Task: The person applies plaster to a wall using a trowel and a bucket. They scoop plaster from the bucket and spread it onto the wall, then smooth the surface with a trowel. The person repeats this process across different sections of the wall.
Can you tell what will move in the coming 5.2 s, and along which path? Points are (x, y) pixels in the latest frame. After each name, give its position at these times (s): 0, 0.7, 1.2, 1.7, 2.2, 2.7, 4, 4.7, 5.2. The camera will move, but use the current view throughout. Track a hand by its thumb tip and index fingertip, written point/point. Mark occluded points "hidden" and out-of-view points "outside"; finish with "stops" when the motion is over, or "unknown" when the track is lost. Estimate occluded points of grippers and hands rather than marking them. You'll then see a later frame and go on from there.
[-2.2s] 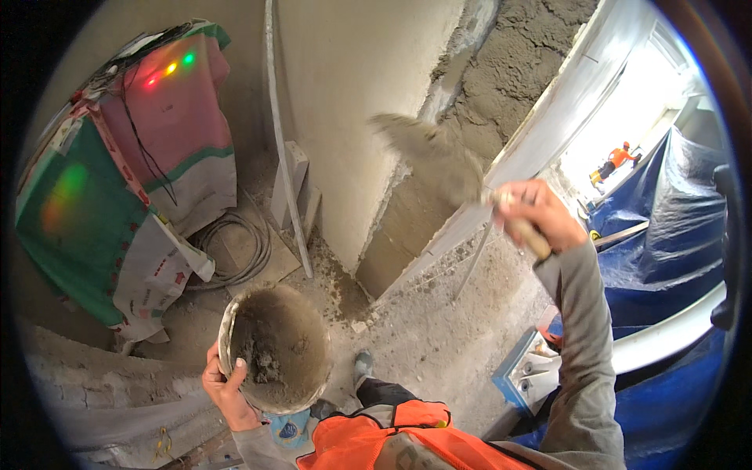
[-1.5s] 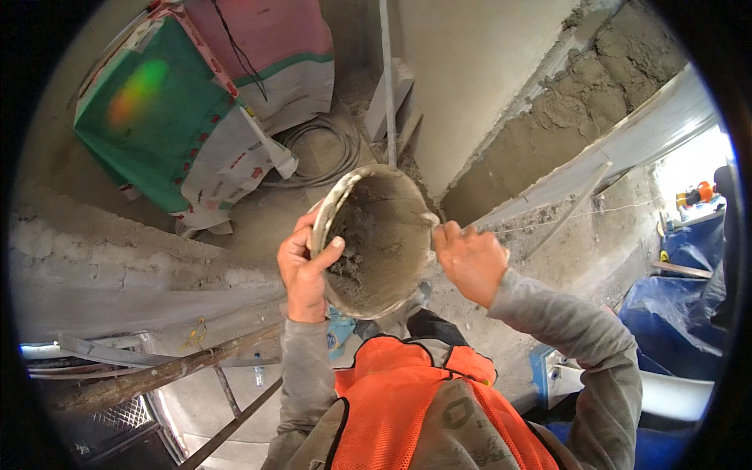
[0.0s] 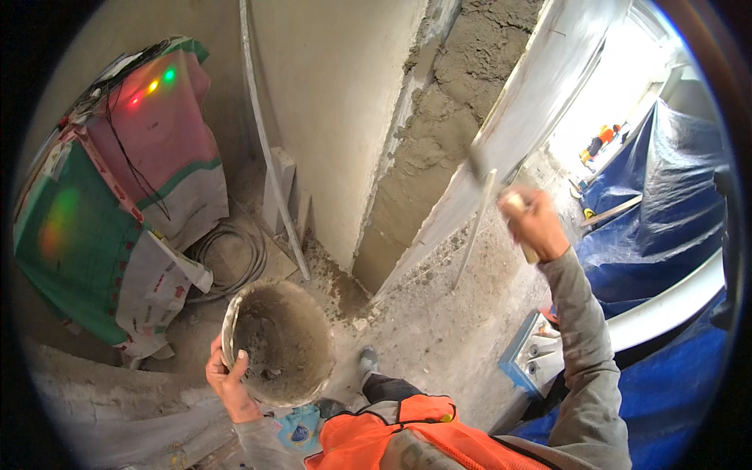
mortar-coated bucket: (278, 343) (292, 359) (289, 358) (287, 364) (296, 354) (290, 356) (295, 347) (286, 369) (283, 348)
pointed trowel with wooden handle: (482, 172) (424, 213) (464, 192) (459, 173) (495, 138) (426, 193) (446, 161) (374, 200) (304, 321)
left hand: (245, 353)/(239, 344) (261, 368)/(256, 363) (257, 370)/(253, 369) (257, 375)/(251, 372) (264, 365)/(258, 363) (265, 369)/(257, 358) (268, 360)/(261, 349) (261, 385)/(254, 384) (260, 362)/(253, 355)
right hand: (499, 203)/(500, 200) (421, 244)/(430, 243) (464, 224)/(469, 236) (459, 214)/(460, 218) (495, 177)/(501, 195) (422, 223)/(425, 225) (448, 202)/(439, 212) (378, 223)/(384, 233) (341, 342)/(341, 334)

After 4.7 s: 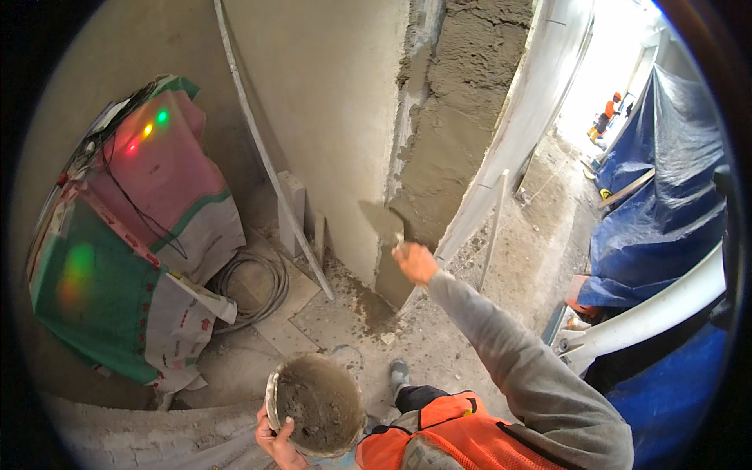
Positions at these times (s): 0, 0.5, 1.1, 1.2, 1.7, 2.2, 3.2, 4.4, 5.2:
mortar-coated bucket: (315, 405) (306, 391) (312, 393) (311, 393) (303, 401) (310, 404) (314, 415) (319, 409) (312, 416)
pointed trowel with wooden handle: (387, 224) (330, 356) (345, 412) (357, 399) (417, 249) (423, 182) (423, 184) (457, 105) (541, 149)
left hand: (292, 423)/(286, 422) (289, 403)/(282, 397) (291, 405)/(286, 402) (287, 405)/(281, 402) (282, 412)/(273, 404) (291, 417)/(284, 412) (294, 427)/(284, 415) (297, 419)/(290, 411) (286, 427)/(281, 419)
right hand: (393, 249)/(401, 257) (367, 375)/(367, 366) (391, 418)/(392, 408) (403, 409)/(398, 394) (477, 268)/(469, 266) (464, 196)/(458, 209) (428, 220)/(428, 224) (476, 149)/(477, 155) (561, 216)/(539, 199)

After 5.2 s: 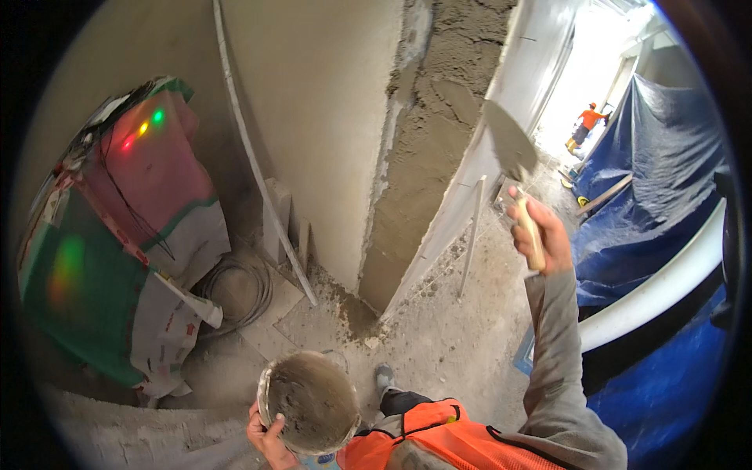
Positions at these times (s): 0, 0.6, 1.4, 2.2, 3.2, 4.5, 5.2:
mortar-coated bucket: (308, 403) (300, 421) (278, 347) (261, 346) stops
pointed trowel with wooden handle: (513, 147) (304, 427) (281, 341) (258, 340) stops
long wooden plastering float: hidden (272, 389) (272, 389) (284, 403) (291, 422) (271, 394) (378, 268)
left hand: (281, 418)/(275, 410) (295, 451)/(286, 442) (280, 374)/(280, 375) (304, 422)/(298, 424) (308, 435)/(309, 428) (293, 409)/(279, 403) (364, 271)/(367, 277)
right hand: (533, 201)/(512, 189) (347, 429)/(336, 413) (397, 385)/(393, 370) (389, 392)/(386, 382) (284, 406)/(278, 397) (367, 372)/(371, 363) (482, 407)/(485, 407)

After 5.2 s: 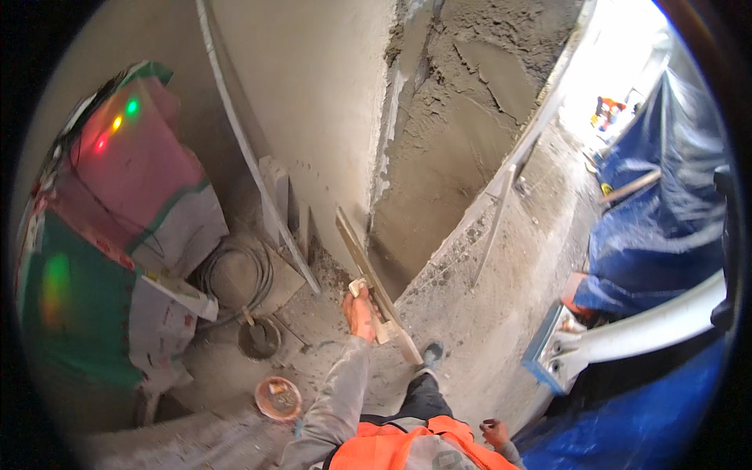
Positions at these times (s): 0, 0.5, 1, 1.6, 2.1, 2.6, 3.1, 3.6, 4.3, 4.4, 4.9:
long wooden plastering float: (375, 288) (395, 286) (396, 280) (401, 274) (402, 266) (408, 257) (422, 253) (431, 238) (443, 224) (436, 216) (446, 212)
left hand: (361, 283)/(365, 288) (377, 277)/(380, 286) (381, 277)/(384, 284) (384, 270)/(387, 276) (386, 267)/(389, 270) (391, 258)/(394, 263) (400, 251)/(402, 258) (405, 234)/(409, 245) (408, 216)/(411, 229) (402, 208)/(406, 220) (409, 207)/(413, 218)
right hand: (481, 424)/(484, 423) (561, 351)/(559, 351) (550, 355)/(548, 354) (540, 343)/(537, 342) (535, 348)/(534, 346) (530, 344)/(528, 343) (525, 339)/(522, 337) (521, 333)/(519, 331) (519, 328)/(517, 327) (519, 328)/(516, 327) (513, 318)/(511, 316)

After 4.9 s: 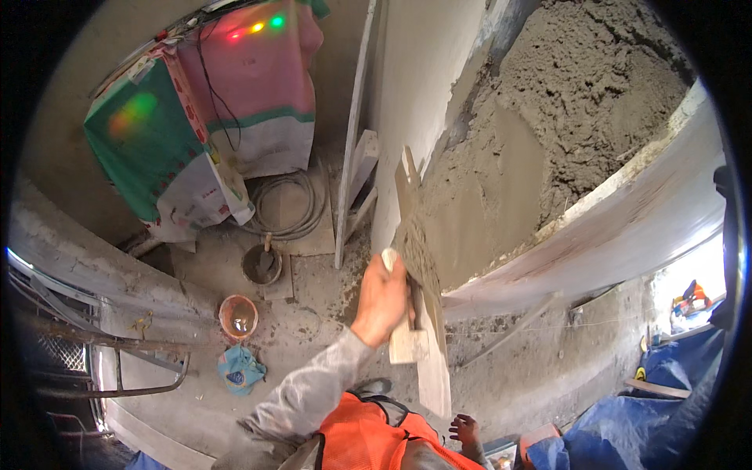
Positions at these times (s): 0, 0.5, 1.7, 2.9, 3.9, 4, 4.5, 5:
long wooden plastering float: (422, 282) (428, 260) (250, 338) (237, 256) (257, 252) (267, 231) (312, 224) (391, 357)
left hand: (400, 253)/(400, 266) (405, 231)/(407, 244) (224, 326)/(238, 328) (249, 268)/(236, 253) (256, 269)/(252, 265) (256, 262)/(256, 255) (261, 264)/(270, 276) (367, 157)/(382, 150)
right hand: (454, 418)/(456, 415) (458, 417)/(460, 413) (463, 423)/(463, 420) (360, 370)/(361, 367) (252, 296)/(269, 275) (246, 287)/(269, 259) (305, 275)/(329, 263) (356, 327)/(363, 347)

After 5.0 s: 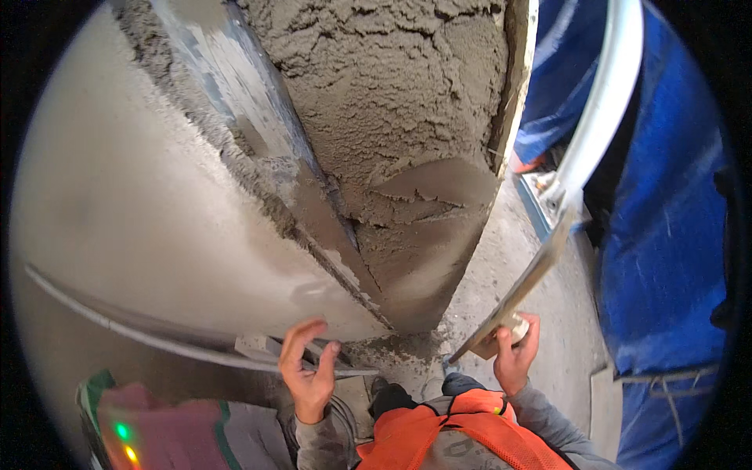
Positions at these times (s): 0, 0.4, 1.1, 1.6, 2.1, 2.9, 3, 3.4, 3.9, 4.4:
long wooden plastering float: (515, 294) (445, 287) (345, 305) (449, 261) (436, 287) (438, 268) (393, 278) (458, 271) (452, 272) (433, 253)
left hand: (333, 343)/(325, 327) (339, 262)/(308, 210) (286, 289)/(292, 220) (232, 305)/(237, 294) (159, 269)/(141, 252) (147, 255)/(118, 239) stops
right hand: (496, 328)/(508, 319) (450, 297)/(450, 303) (353, 332)/(374, 324) (440, 286)/(447, 293) (412, 308)/(425, 313) (413, 299)/(427, 302) (376, 311)/(394, 310) (433, 296)/(441, 299) (417, 292)/(429, 299) (398, 289)/(413, 297)

